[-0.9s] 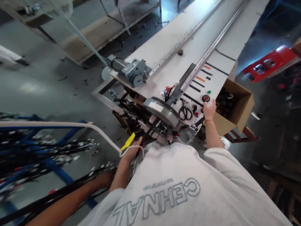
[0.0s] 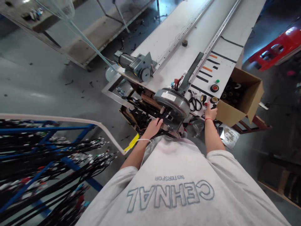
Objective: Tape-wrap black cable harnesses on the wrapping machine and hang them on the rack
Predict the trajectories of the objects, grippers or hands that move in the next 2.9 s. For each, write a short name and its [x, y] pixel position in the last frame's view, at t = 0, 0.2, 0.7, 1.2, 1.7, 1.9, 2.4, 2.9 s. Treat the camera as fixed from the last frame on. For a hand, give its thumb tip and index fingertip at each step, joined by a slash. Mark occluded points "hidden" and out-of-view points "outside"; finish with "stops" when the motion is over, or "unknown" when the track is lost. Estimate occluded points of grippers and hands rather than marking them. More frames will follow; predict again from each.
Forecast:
black cable harness: [163, 118] [162, 118] [160, 123] [159, 127] [159, 125] [162, 121] [165, 118] [165, 117]
left hand: [162, 120]/[161, 124] [160, 122]/[160, 125] [157, 128]/[155, 134] [153, 140]/[152, 144] [155, 133]/[153, 137] [158, 129]/[157, 133] [163, 122]/[163, 126] [163, 122]/[164, 126]

